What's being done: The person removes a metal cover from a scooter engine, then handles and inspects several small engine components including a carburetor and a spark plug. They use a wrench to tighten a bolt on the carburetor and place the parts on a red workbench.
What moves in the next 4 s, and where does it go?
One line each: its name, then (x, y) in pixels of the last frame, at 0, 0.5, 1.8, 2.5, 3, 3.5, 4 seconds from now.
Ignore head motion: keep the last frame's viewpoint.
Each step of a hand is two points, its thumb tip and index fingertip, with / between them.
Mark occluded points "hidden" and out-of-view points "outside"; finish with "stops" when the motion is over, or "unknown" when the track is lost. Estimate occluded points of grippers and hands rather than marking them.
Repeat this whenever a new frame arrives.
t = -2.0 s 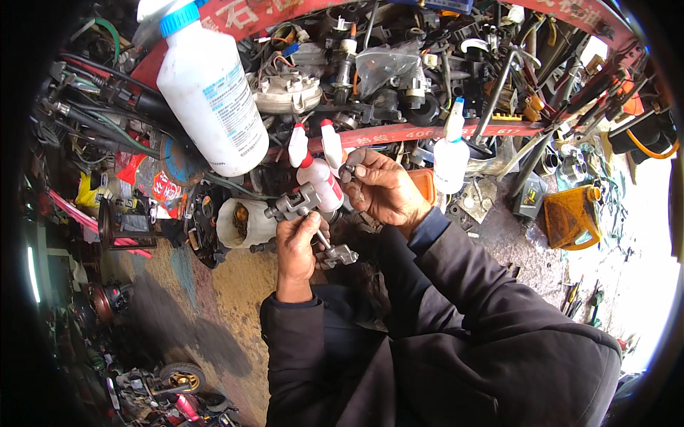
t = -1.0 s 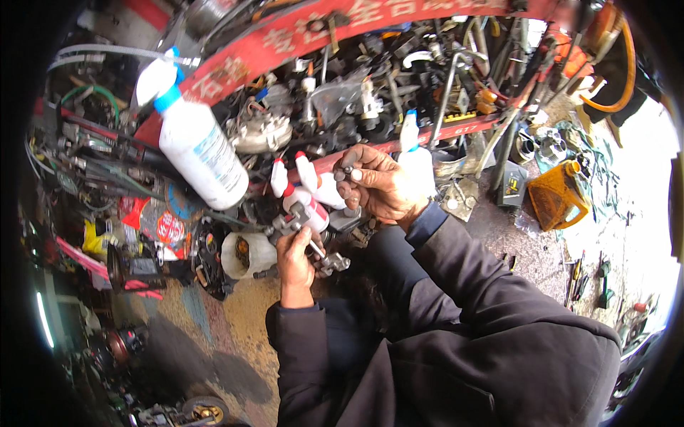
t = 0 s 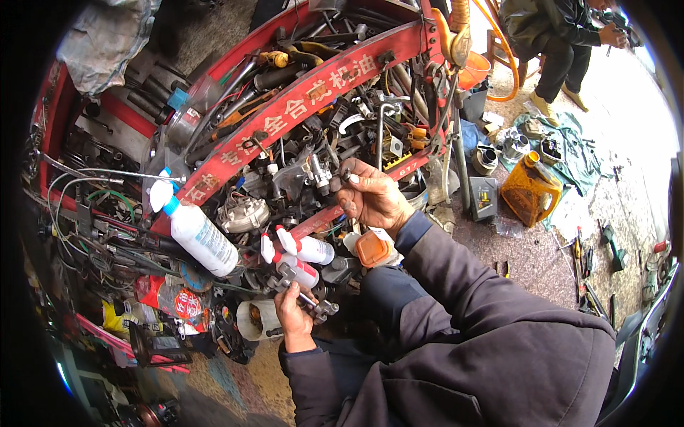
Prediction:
metal rocker arm and shaft assembly: (302, 294) (317, 295) (326, 300) (323, 300) (323, 304) stops
left hand: (292, 283)/(303, 290) (313, 283)/(323, 289) (320, 289)/(331, 295) (310, 288)/(323, 288) (310, 290)/(317, 287) (315, 290)/(321, 287) (313, 295)/(319, 290)
right hand: (355, 174)/(346, 168) (312, 261)/(305, 263) (322, 267)/(319, 258) (322, 272)/(320, 265) (316, 276)/(322, 273) (318, 275)/(332, 277) (320, 279)/(326, 282)

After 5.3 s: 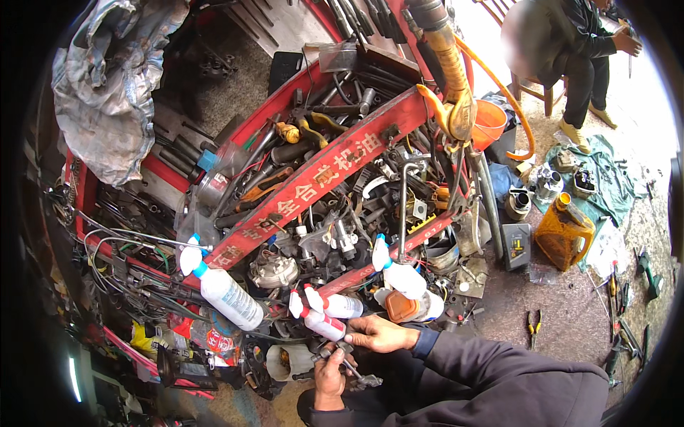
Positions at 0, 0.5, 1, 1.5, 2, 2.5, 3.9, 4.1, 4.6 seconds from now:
metal rocker arm and shaft assembly: (348, 365) (352, 367) (351, 365) (350, 364) (339, 354) (339, 342) (324, 316) (323, 314) (321, 321)
left hand: (343, 352)/(345, 352) (340, 351)/(346, 348) (342, 350)/(347, 348) (339, 350)/(344, 346) (320, 343)/(329, 340) (352, 353)/(350, 349) (335, 345)/(338, 348) (325, 342)/(337, 347) (337, 341)/(330, 330)
right hand: (345, 338)/(347, 337) (349, 338)/(351, 339) (350, 339)/(351, 339) (353, 345)/(354, 342) (361, 362)/(368, 362) (349, 346)/(360, 343) (346, 318)/(348, 328) (344, 317)/(346, 328) (343, 313)/(340, 327)

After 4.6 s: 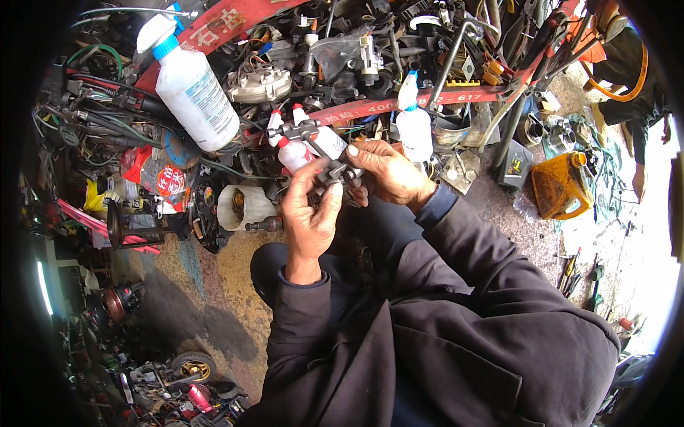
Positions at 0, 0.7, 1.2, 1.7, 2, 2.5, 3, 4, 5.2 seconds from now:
metal rocker arm and shaft assembly: (318, 152) (320, 160) (307, 154) (312, 153) (309, 161) (305, 163) (316, 177) (307, 177) (315, 188)
left hand: (335, 184)/(328, 166) (318, 183)/(314, 168) (338, 185)/(332, 166) (341, 196)/(346, 170) (338, 194)/(336, 172) (328, 190)/(321, 169) (309, 191)/(306, 175) (307, 193)/(306, 175) (304, 200)/(303, 184)
right hand: (350, 147)/(339, 166) (361, 163)/(356, 164) (355, 177)/(349, 167) (354, 181)/(345, 170) (359, 178)/(346, 170) (359, 170)/(355, 169) (352, 177)/(353, 177) (348, 170)/(348, 175) (350, 189)/(352, 188)

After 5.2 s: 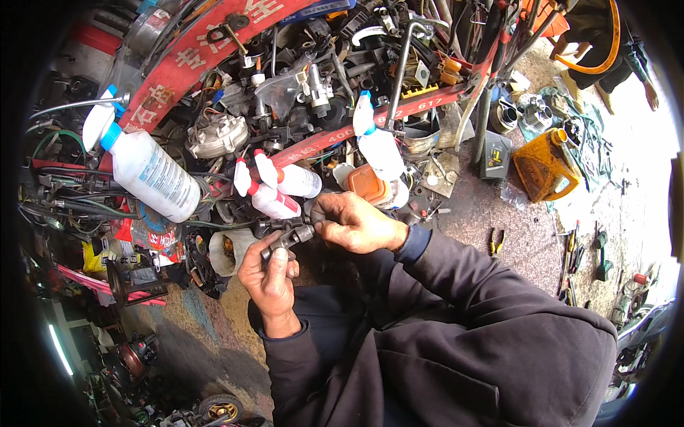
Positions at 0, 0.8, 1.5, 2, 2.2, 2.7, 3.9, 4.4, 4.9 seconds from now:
metal rocker arm and shaft assembly: (286, 237) (294, 242) (296, 252) (301, 249) (303, 247) (305, 243) (291, 248) (267, 230) outside
left hand: (278, 250)/(274, 235) (279, 243)/(283, 244) (291, 251)/(289, 249) (297, 252)/(292, 248) (299, 250)/(292, 243) (298, 246)/(295, 242) (327, 246)/(314, 240) (282, 222)/(286, 219) (279, 226)/(270, 207)
right hand: (320, 231)/(322, 229) (312, 239)/(307, 226) (316, 240)/(312, 234) (317, 238)/(314, 234) (317, 232)/(313, 230) (319, 229)/(316, 228) (298, 235)/(297, 233) (306, 261)/(287, 224) outside

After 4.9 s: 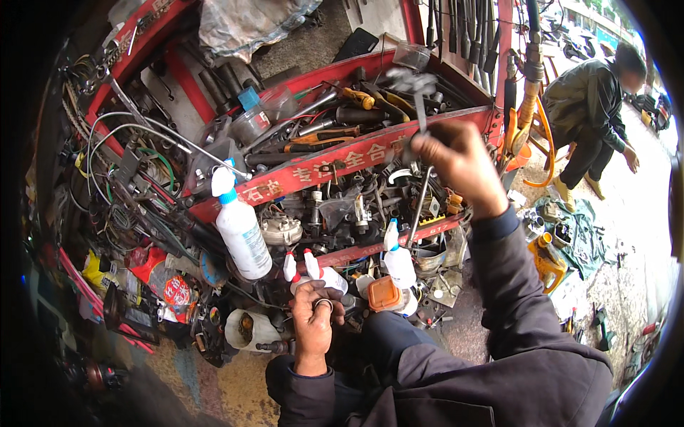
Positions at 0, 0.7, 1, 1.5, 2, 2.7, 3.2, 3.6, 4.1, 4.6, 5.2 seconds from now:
metal rocker arm and shaft assembly: (418, 111) (441, 114) (441, 114) hidden hidden hidden hidden hidden hidden hidden hidden
small dark metal ring: (323, 305) (317, 291) (327, 268) hidden hidden hidden hidden hidden hidden hidden hidden
clear plastic parts bag: (337, 211) (337, 211) (337, 211) (337, 211) (337, 211) (338, 224) (341, 226) (341, 226) (333, 203) (341, 201) (345, 187)
left hand: (326, 301)/(323, 286) (312, 291)/(317, 291) (323, 271)/(330, 264) (319, 218)/(315, 215) (312, 172)/(302, 151) (297, 176)/(299, 151) (287, 171)/(288, 147) (300, 184)/(304, 159) (299, 186)/(301, 163) (336, 276)/(334, 258) (349, 236)/(342, 220)
right hand: (413, 146)/(416, 154) (448, 117)/(471, 102) (341, 276)/(318, 253) (380, 99)/(373, 93) (417, 59)/(426, 51) (356, 236)/(343, 223) (357, 200)/(349, 191) (357, 148)/(352, 135) (348, 207)/(340, 190) (366, 194)/(356, 188) (362, 161)/(351, 150)

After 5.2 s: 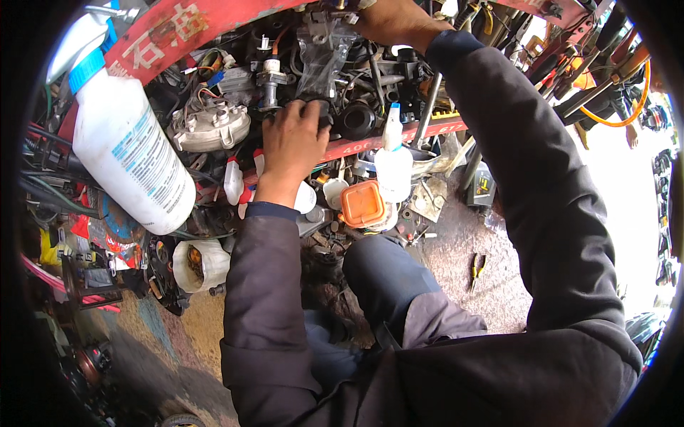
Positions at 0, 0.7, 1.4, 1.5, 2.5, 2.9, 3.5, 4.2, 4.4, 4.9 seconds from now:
silver ignition lock housing: (333, 84) (315, 71) (289, 77) (289, 77) (315, 97) hidden hidden (344, 94) (344, 94) hidden
silver aluminium engine cover: (212, 127) (212, 127) (212, 127) (212, 127) (212, 127) (212, 127) (212, 127) (202, 128) (210, 111) (247, 50)
left hand: (322, 127)/(312, 104) (298, 95)/(282, 88) (299, 114)/(286, 106) (299, 116)/(287, 106) (310, 122)/(293, 91) (285, 195)/(266, 167) (272, 197)/(251, 167) (277, 193)/(263, 167) (273, 193)/(259, 166) (271, 195)/(257, 168)
right hand: (355, 16)/(339, 0) (371, 125)/(331, 69) (337, 78)/(328, 61) (337, 82)/(329, 64) (324, 165)/(321, 148) (303, 114)/(293, 96) (328, 108)/(303, 72) (227, 148)/(205, 120) (230, 129)/(224, 98) (267, 45)/(279, 35)

